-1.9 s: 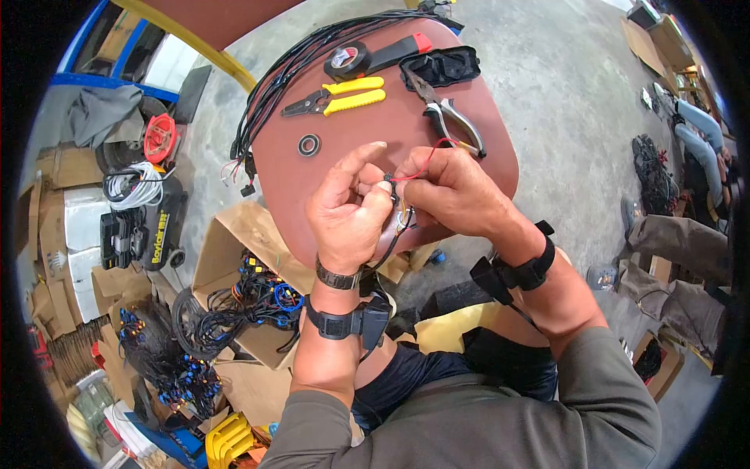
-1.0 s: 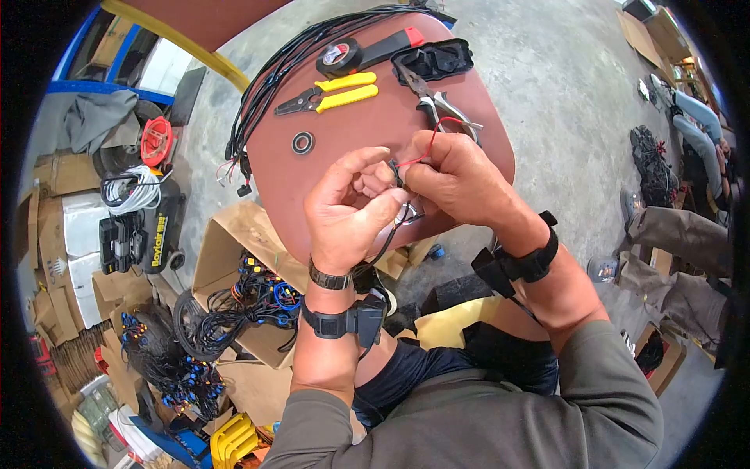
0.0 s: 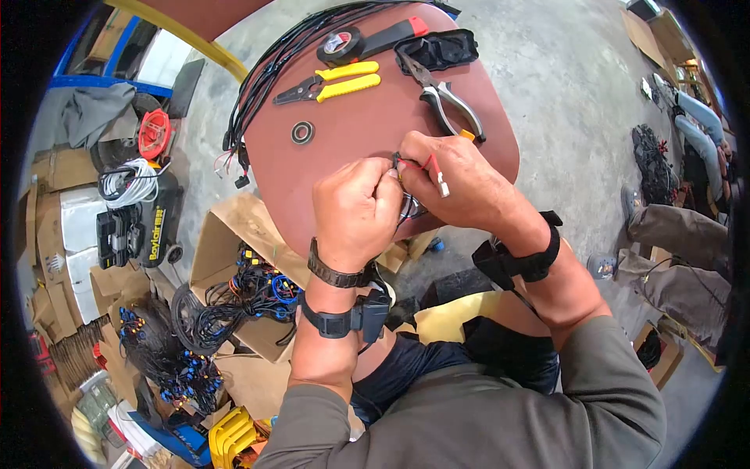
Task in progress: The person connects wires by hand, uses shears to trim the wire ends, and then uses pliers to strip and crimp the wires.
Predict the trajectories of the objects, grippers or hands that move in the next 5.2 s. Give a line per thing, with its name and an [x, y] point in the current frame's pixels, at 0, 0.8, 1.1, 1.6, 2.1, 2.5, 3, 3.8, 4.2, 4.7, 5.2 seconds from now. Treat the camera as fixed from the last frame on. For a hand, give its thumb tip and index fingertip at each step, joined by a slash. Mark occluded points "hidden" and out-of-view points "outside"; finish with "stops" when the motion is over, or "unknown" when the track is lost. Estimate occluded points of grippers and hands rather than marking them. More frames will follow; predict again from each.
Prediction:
wire harness with red lead and yellow connector: [397, 165] [395, 180] [387, 169] [388, 163] [388, 165] [364, 150] [361, 147] [400, 155] [403, 153] [402, 159] [404, 152]
left hand: [389, 171]/[389, 167] [384, 186]/[390, 193] [376, 173]/[384, 174] [379, 168]/[386, 168] [379, 171]/[389, 172] [354, 148]/[361, 141] [349, 147]/[367, 141] [388, 160]/[395, 157] [390, 159]/[400, 157] [404, 161]/[403, 146] [401, 165]/[400, 150]
right hand: [406, 171]/[414, 163] [409, 188]/[419, 180] [401, 172]/[407, 168] [399, 181]/[389, 148] [411, 175]/[387, 137] [396, 172]/[383, 159] [459, 109]/[454, 95] [411, 158]/[411, 154] [410, 158]/[413, 154] [410, 163]/[415, 159] [414, 153]/[413, 148]

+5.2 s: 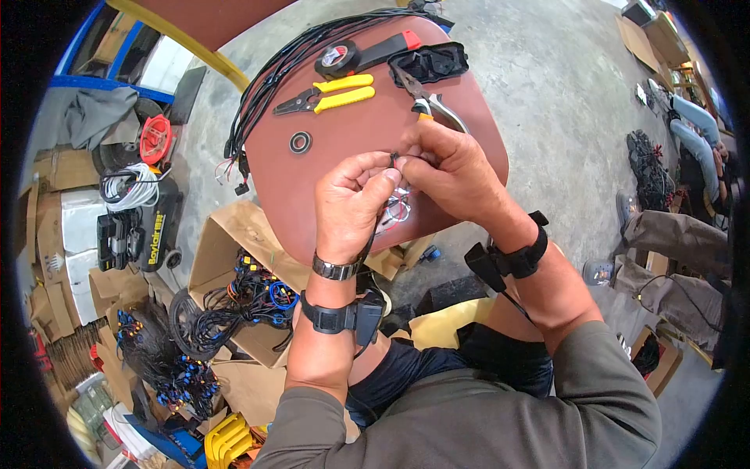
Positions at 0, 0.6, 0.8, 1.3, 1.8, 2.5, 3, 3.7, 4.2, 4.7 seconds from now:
wire harness with red lead and yellow connector: [395, 162] [394, 162] [396, 162] [399, 168] [392, 158] [390, 151] [374, 159] [395, 171] stops
needle-nose pliers with grey and black handles: [425, 102] [425, 102] [425, 102] [425, 102] [432, 104] [453, 96] [447, 118] [409, 132] stops
left hand: [392, 174]/[391, 159] [393, 174]/[387, 161] [396, 179]/[390, 166] [389, 176]/[388, 175] [385, 166]/[384, 164] [382, 162]/[379, 161] [369, 170]/[364, 169] [387, 187]/[389, 179] [394, 180]/[391, 164] [389, 169]/[391, 162]
right hand: [404, 163]/[403, 157] [409, 165]/[400, 155] [410, 163]/[402, 155] [414, 169]/[398, 162] [451, 140]/[458, 110] [502, 113]/[465, 107] [484, 139]/[469, 139] [408, 183]/[404, 166] [411, 174]/[404, 156] [414, 170]/[396, 147]

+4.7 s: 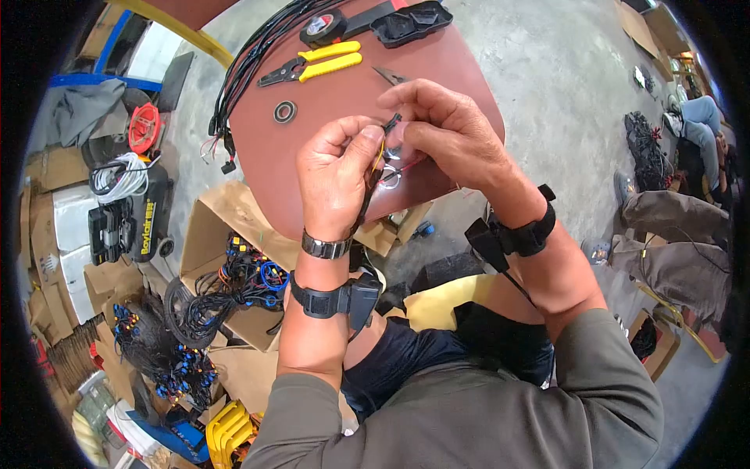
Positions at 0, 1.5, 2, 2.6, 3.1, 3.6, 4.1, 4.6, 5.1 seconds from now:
wire harness with red lead and yellow connector: [388, 129] [370, 149] [376, 141] [366, 134] [357, 139] [365, 143] [293, 138] [301, 138] [316, 125]
small silver scissors: [390, 171] [390, 171] [390, 171] [390, 171] [390, 171] [390, 171] [390, 171] [362, 157] [371, 153]
left hand: [377, 130]/[379, 123] [356, 132]/[364, 124] [378, 143]/[373, 124] [366, 143]/[363, 110] [349, 147]/[332, 106] [357, 148]/[365, 136] [289, 149]/[273, 126] [296, 145]/[285, 125] [310, 134]/[298, 111]
right hand: [404, 129]/[383, 106] [406, 89]/[422, 129] [406, 84]/[419, 115] [415, 67]/[409, 102] [387, 113]/[378, 128] [385, 154]/[379, 140] [466, 68]/[450, 54] [394, 167]/[394, 154] [406, 164]/[402, 147]

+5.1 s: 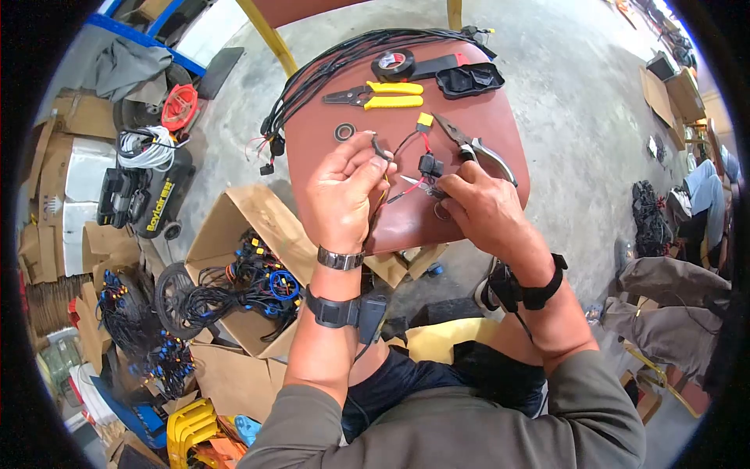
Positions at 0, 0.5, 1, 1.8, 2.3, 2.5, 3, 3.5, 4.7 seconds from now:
wire harness with red lead and yellow connector: [384, 152] [335, 146] [396, 146] [419, 144] [425, 144] [426, 145] [434, 154] [437, 157] [426, 163]
small silver scissors: [427, 188] [435, 190] [447, 164] [442, 157] [450, 156] [451, 158] [448, 169] [450, 171] [442, 175]
left hand: [380, 159]/[370, 136] [333, 146]/[323, 131] [393, 148]/[387, 128] [420, 158]/[409, 120] [422, 156]/[418, 134] [422, 155]/[419, 141] [423, 163]/[428, 152] [426, 165]/[430, 154] [421, 168]/[423, 158]
right hand: [450, 203]/[450, 188] [456, 198]/[450, 191] [463, 180]/[458, 161] [455, 186]/[457, 152] [460, 183]/[454, 173] [460, 184]/[453, 172] [453, 204]/[450, 177] [456, 205]/[456, 196] [451, 207]/[457, 194]

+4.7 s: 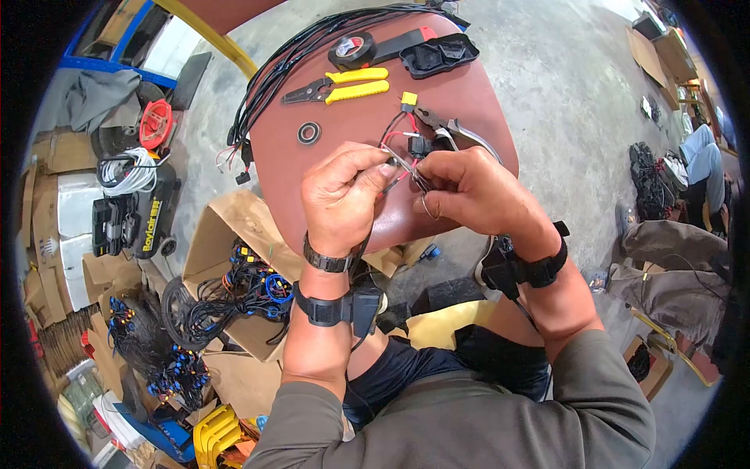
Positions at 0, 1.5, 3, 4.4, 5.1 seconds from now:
left hand: [387, 167]/[388, 157] [385, 164]/[383, 148] [382, 172]/[374, 143] [391, 172]/[388, 138] [379, 169]/[379, 147]
right hand: [427, 206]/[432, 190] [398, 172]/[403, 151] [413, 166]/[415, 162] [413, 168]/[415, 165] [408, 165]/[404, 163]

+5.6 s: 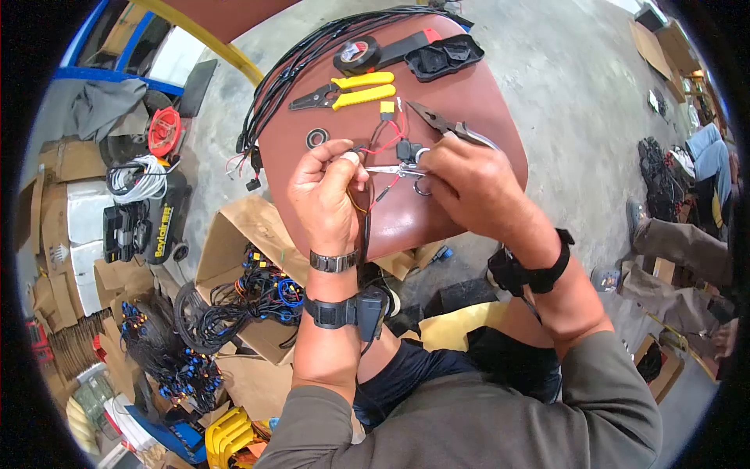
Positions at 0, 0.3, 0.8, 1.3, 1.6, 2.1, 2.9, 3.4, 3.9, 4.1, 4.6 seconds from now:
wire harness with red lead and yellow connector: [361, 154] [362, 151] [355, 152] [382, 166] [384, 166] [387, 171] [380, 158] [384, 162] [386, 167] stops
small silver scissors: [401, 170] [399, 171] [418, 183] [415, 162] [416, 171] [417, 175] [406, 175] [404, 174] [411, 180] stops
left hand: [349, 157]/[347, 143] [353, 155]/[349, 139] [352, 156]/[343, 141] [383, 167]/[366, 133] [380, 168]/[361, 134] [386, 175]/[367, 136] [375, 160]/[363, 135] [382, 168]/[360, 127] [382, 173]/[358, 122] [382, 173]/[357, 123] [384, 181]/[364, 123]
right hand: [440, 175]/[431, 165] [434, 182]/[418, 166] [443, 194]/[429, 174] [444, 188]/[434, 148] [442, 196]/[430, 155] [445, 204]/[430, 163] [424, 207]/[427, 183] [424, 210]/[428, 180] [434, 209]/[436, 184] stops

